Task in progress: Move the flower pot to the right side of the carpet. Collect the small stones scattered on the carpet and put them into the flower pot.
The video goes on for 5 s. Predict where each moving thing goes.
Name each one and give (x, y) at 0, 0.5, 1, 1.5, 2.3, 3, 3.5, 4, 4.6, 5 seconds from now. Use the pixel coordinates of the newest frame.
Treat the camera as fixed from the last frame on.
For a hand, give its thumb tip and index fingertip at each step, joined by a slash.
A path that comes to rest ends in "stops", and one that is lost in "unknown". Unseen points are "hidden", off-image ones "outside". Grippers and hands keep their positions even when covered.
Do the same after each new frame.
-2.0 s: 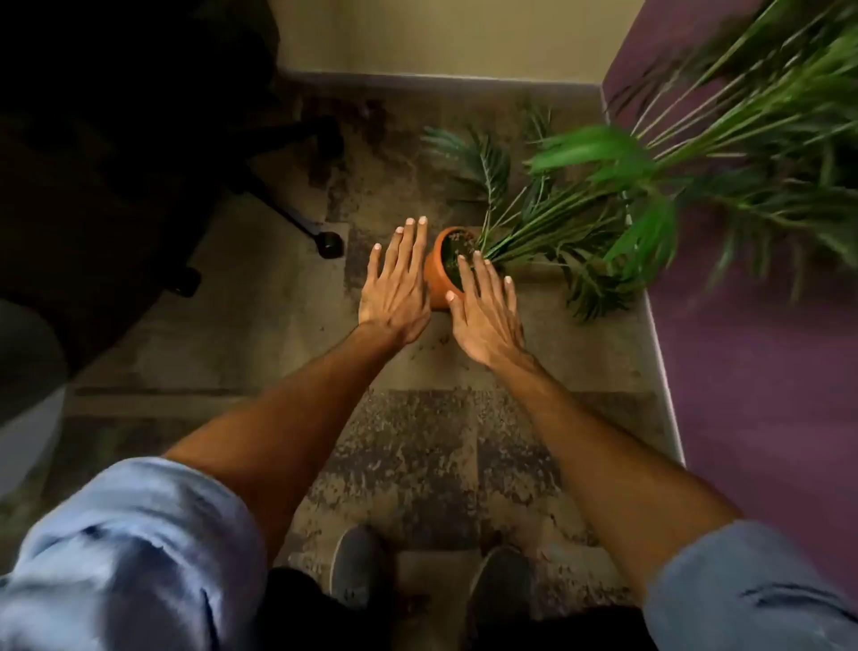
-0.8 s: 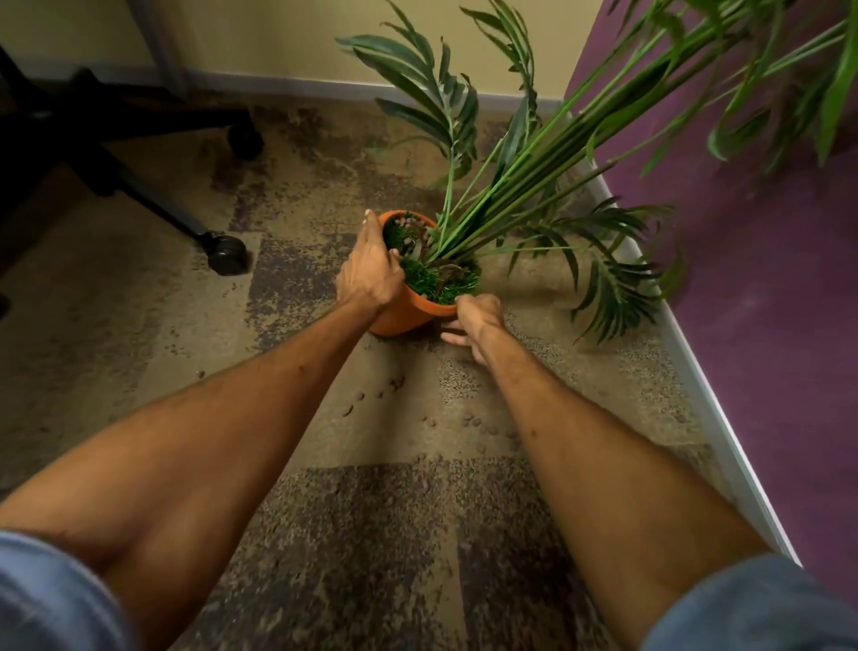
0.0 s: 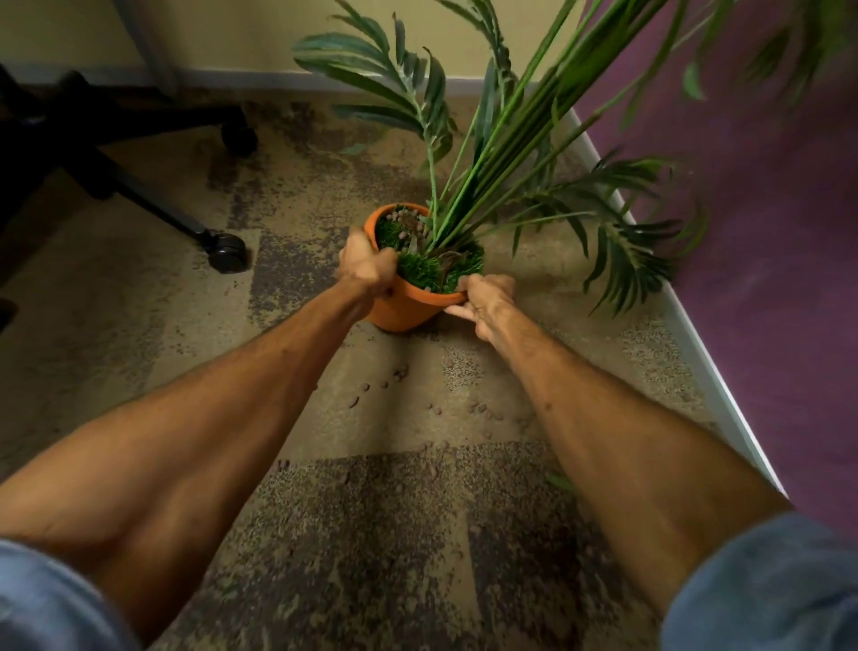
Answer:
orange flower pot with palm plant: (417, 270) (472, 274) (490, 283) stops
left hand: (383, 258)/(371, 243) (434, 270)/(427, 255) (449, 288)/(440, 268) (456, 299)/(428, 256) (347, 384)/(326, 334) (229, 381)/(206, 356) (251, 366)/(250, 364) (264, 360)/(264, 352) (303, 349)/(304, 346) (367, 310)/(371, 307)
right hand: (455, 292)/(460, 287) (517, 284)/(523, 282) (535, 290)/(542, 287) (521, 292)/(534, 285) (391, 355)/(396, 337) (392, 298)/(391, 281) (339, 298)/(335, 304) (309, 331)/(306, 331) (333, 336)/(336, 331) (372, 300)/(374, 309)

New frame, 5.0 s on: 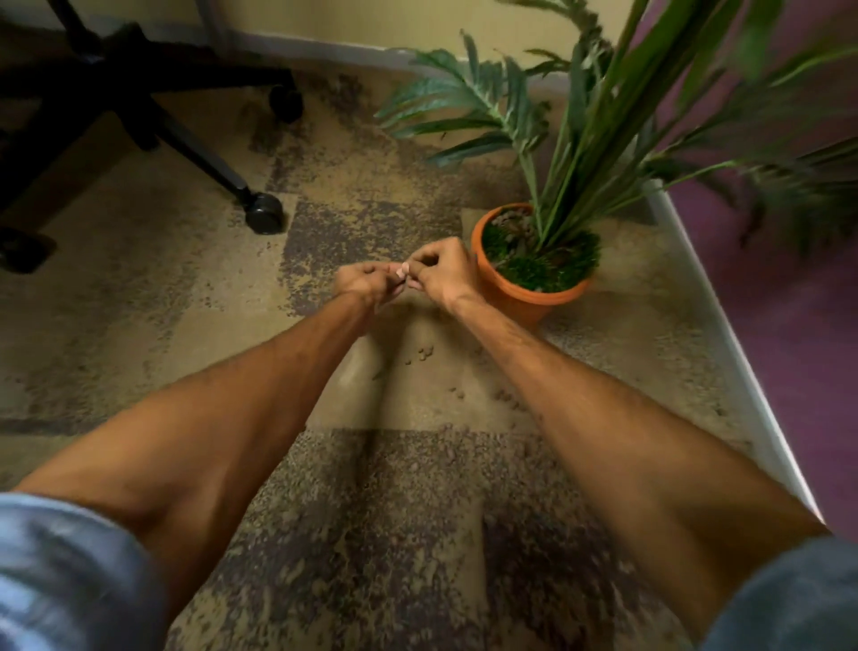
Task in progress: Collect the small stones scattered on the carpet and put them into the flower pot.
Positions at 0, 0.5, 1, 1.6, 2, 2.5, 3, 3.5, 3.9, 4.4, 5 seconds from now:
left hand: (403, 281)/(407, 278) (506, 257)/(493, 263) (466, 221)/(474, 240) (343, 365)/(335, 347) (304, 394)/(270, 373) (303, 386)/(301, 363) (328, 358)/(338, 348) (361, 347)/(359, 343) (470, 269)/(463, 262) (482, 222)/(479, 225) (427, 284)/(445, 286)
right hand: (410, 269)/(411, 279) (523, 251)/(521, 247) (538, 244)/(528, 237) (434, 358)/(430, 351) (401, 342)/(413, 345) (373, 369)/(377, 365) (387, 377)/(387, 382) (404, 365)/(406, 369) (503, 280)/(506, 282) (542, 261)/(548, 254) (520, 293)/(507, 296)

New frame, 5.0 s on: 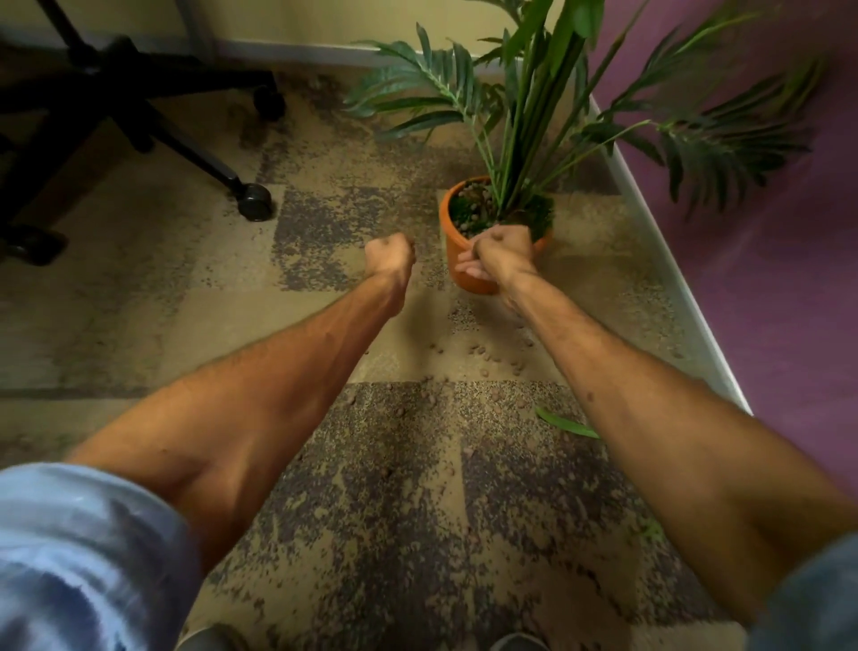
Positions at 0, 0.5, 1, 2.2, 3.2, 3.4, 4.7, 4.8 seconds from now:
left hand: (399, 247)/(416, 249) (299, 376)/(297, 355) (286, 383)/(295, 355) (336, 405)/(337, 400) (468, 202)/(461, 204) (465, 200)/(460, 203) (265, 432)/(263, 421) (259, 451)/(254, 436)
right hand: (479, 249)/(468, 252) (381, 356)/(373, 347) (355, 352)/(354, 342) (380, 400)/(371, 393) (501, 208)/(513, 198) (502, 199)/(518, 188) (424, 379)/(437, 363) (423, 378)/(439, 359)

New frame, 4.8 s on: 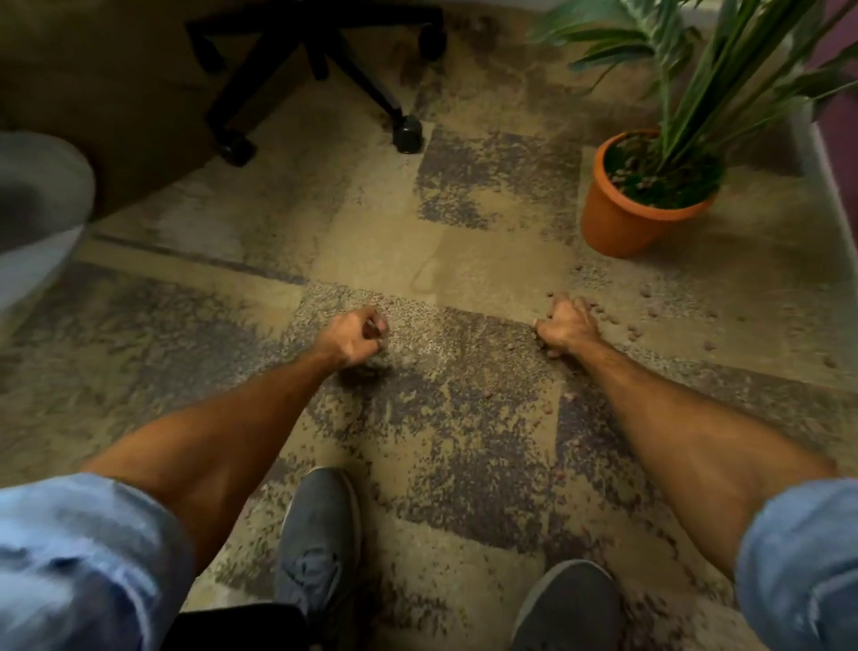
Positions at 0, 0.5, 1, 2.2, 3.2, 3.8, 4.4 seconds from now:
left hand: (384, 348)/(382, 334) (422, 372)/(430, 358) (487, 392)/(500, 375) (413, 297)/(417, 286) (503, 300)/(500, 298) (618, 167)/(618, 156) (609, 151)/(617, 159)
right hand: (536, 322)/(554, 309) (538, 333)/(544, 323) (534, 340)/(538, 329) (535, 332)/(529, 326) (536, 322)/(527, 326) (645, 186)/(661, 175) (694, 177)/(684, 172)

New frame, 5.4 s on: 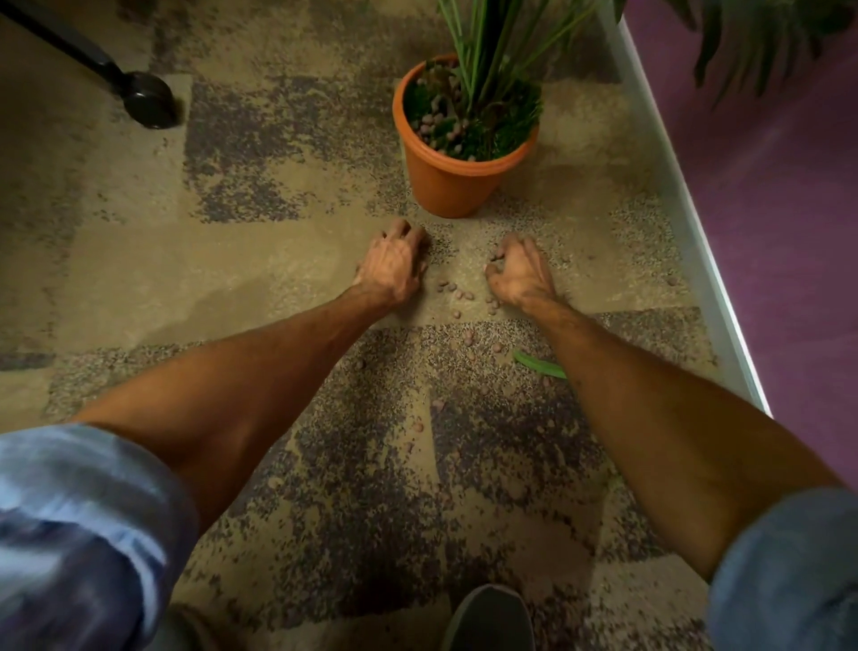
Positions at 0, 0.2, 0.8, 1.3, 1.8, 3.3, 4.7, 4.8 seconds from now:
handful of small brown stones: (457, 291) (457, 291) (462, 280) (451, 231) (436, 161) hidden hidden hidden
left hand: (420, 261)/(421, 234) (413, 264)/(419, 253) unknown
right hand: (495, 264)/(500, 253) (500, 272)/(493, 268) (473, 292)/(470, 280) (472, 291)/(470, 283) (463, 138)/(448, 133) (473, 274)/(468, 263) (458, 367)/(459, 361) (464, 367)/(461, 361)

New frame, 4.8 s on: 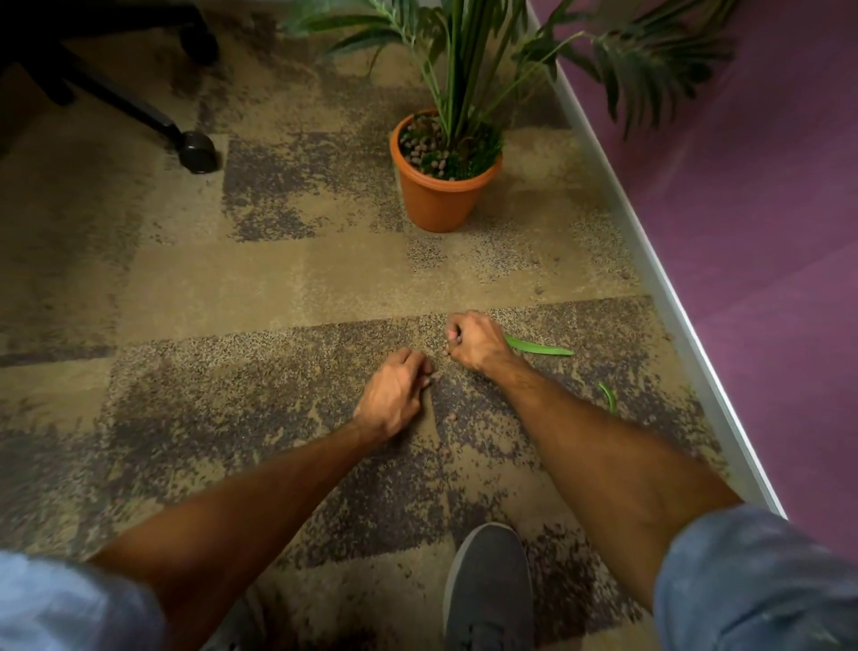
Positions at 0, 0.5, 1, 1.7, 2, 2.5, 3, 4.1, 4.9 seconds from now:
handful of small brown stones: hidden hidden (450, 313) (467, 182) hidden hidden hidden hidden hidden
left hand: (423, 376)/(424, 368) (430, 382)/(446, 368) (419, 308)/(427, 296) (386, 137)/(415, 144) (406, 107)/(448, 125) (393, 122)/(419, 135) (450, 349)/(451, 335) (441, 371)/(448, 369) (422, 413)/(433, 404)
right hand: (456, 346)/(453, 341) (464, 348)/(459, 344) (453, 301)/(450, 296) (476, 161)/(460, 169) (472, 117)/(455, 117) (483, 145)/(464, 152) (502, 331)/(496, 334) (475, 349)/(472, 340) (458, 399)/(451, 388)

